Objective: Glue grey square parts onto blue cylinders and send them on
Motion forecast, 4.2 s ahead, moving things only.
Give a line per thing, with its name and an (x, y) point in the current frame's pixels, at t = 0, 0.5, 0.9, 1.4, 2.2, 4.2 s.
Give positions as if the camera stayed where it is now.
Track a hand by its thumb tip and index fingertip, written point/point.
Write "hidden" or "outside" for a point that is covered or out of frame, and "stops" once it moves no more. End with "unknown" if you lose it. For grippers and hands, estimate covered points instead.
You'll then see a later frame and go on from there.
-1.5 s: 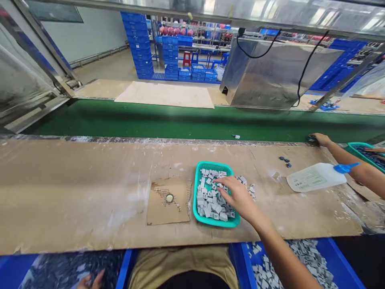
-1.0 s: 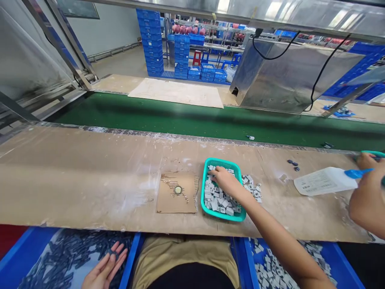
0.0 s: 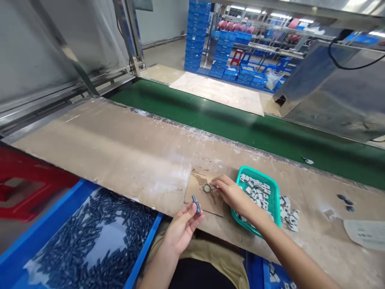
blue cylinder: (196, 205) (197, 202) (216, 200) (220, 211) (214, 211) (341, 154)
grey square part: (212, 186) (201, 187) (214, 194) (225, 199) (230, 196) (344, 151)
left hand: (195, 207)/(196, 205) (190, 202)/(192, 201) (211, 198)/(213, 197) (220, 206)/(221, 207) (214, 206)/(212, 212) unknown
right hand: (217, 188)/(210, 187) (210, 190)/(204, 185) (223, 205)/(219, 191) (229, 211)/(224, 196) (230, 209)/(230, 199) (308, 176)/(301, 177)

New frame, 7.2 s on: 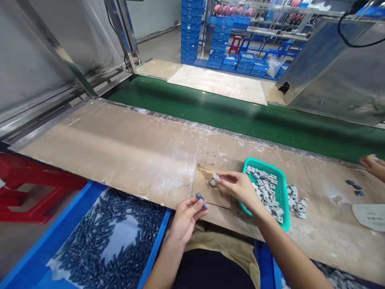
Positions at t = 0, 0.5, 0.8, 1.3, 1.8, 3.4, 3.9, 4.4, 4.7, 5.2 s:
blue cylinder: (202, 201) (212, 206) (213, 208) (216, 211) (218, 208) (314, 145) stops
grey square part: (217, 178) (230, 202) (238, 211) (254, 213) (260, 211) (316, 143) stops
blue cylinder: hidden hidden hidden hidden hidden hidden hidden (154, 220) (176, 206) (190, 207)
grey square part: hidden hidden hidden hidden hidden hidden hidden (263, 173) (223, 178) (211, 182)
left hand: (203, 201)/(203, 200) (210, 204)/(216, 207) unknown
right hand: (217, 181)/(215, 177) (228, 204)/(227, 197) (231, 213)/(228, 205) (239, 214)/(237, 206) (242, 215)/(243, 203) (301, 148)/(297, 147) (257, 188)/(252, 179) (251, 179)/(247, 172) (224, 181)/(219, 178) (216, 183)/(211, 182)

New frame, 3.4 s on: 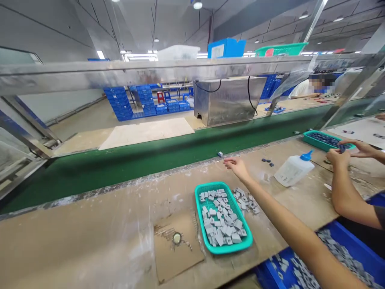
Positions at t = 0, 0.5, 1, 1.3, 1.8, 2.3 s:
blue cylinder: hidden hidden outside outside outside (188, 266)
grey square part: hidden hidden (192, 221) (161, 255) (152, 271) outside
right hand: (225, 161)/(223, 161) (217, 219)/(210, 211) (203, 217)/(199, 211) (184, 238)/(179, 237) (178, 247)/(175, 247) (180, 288)/(179, 276)

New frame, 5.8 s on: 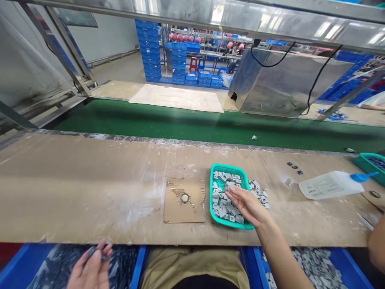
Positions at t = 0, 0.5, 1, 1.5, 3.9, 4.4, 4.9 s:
blue cylinder: (96, 254) (169, 228) (173, 225) (188, 226) (241, 138) stops
grey square part: (229, 187) (181, 202) (173, 204) (166, 231) (242, 136) stops
left hand: (107, 245)/(101, 246) (159, 231)/(163, 225) (161, 235)/(157, 233) (171, 234)/(169, 236) unknown
right hand: (231, 187)/(229, 187) (190, 200)/(189, 199) (182, 203)/(184, 200) (183, 229)/(184, 221) (225, 178)/(222, 175) (218, 177)/(215, 174) (225, 173)/(221, 176)

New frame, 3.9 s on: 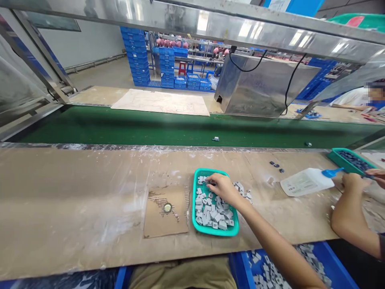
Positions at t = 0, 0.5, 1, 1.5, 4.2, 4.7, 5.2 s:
blue cylinder: hidden hidden outside (107, 273) (214, 151) stops
grey square part: hidden (201, 181) (200, 184) (150, 218) (216, 150) stops
grey square part: hidden hidden hidden hidden hidden (210, 194) (188, 202)
right hand: (208, 185)/(205, 182) (202, 184)/(198, 182) (206, 180)/(203, 183) (170, 209)/(167, 206) (209, 205)/(202, 197) (210, 196)/(206, 189) (188, 205)/(188, 198)

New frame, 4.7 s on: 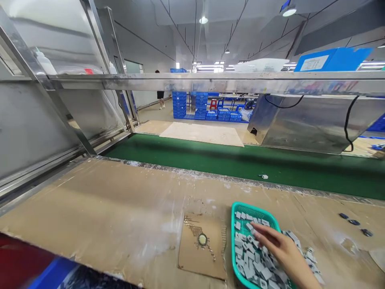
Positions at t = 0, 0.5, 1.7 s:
blue cylinder: hidden outside (189, 264)
grey square part: (253, 231) (229, 233) (201, 264)
right hand: (255, 233)/(248, 224) (229, 235)/(228, 229) (200, 272)/(202, 261)

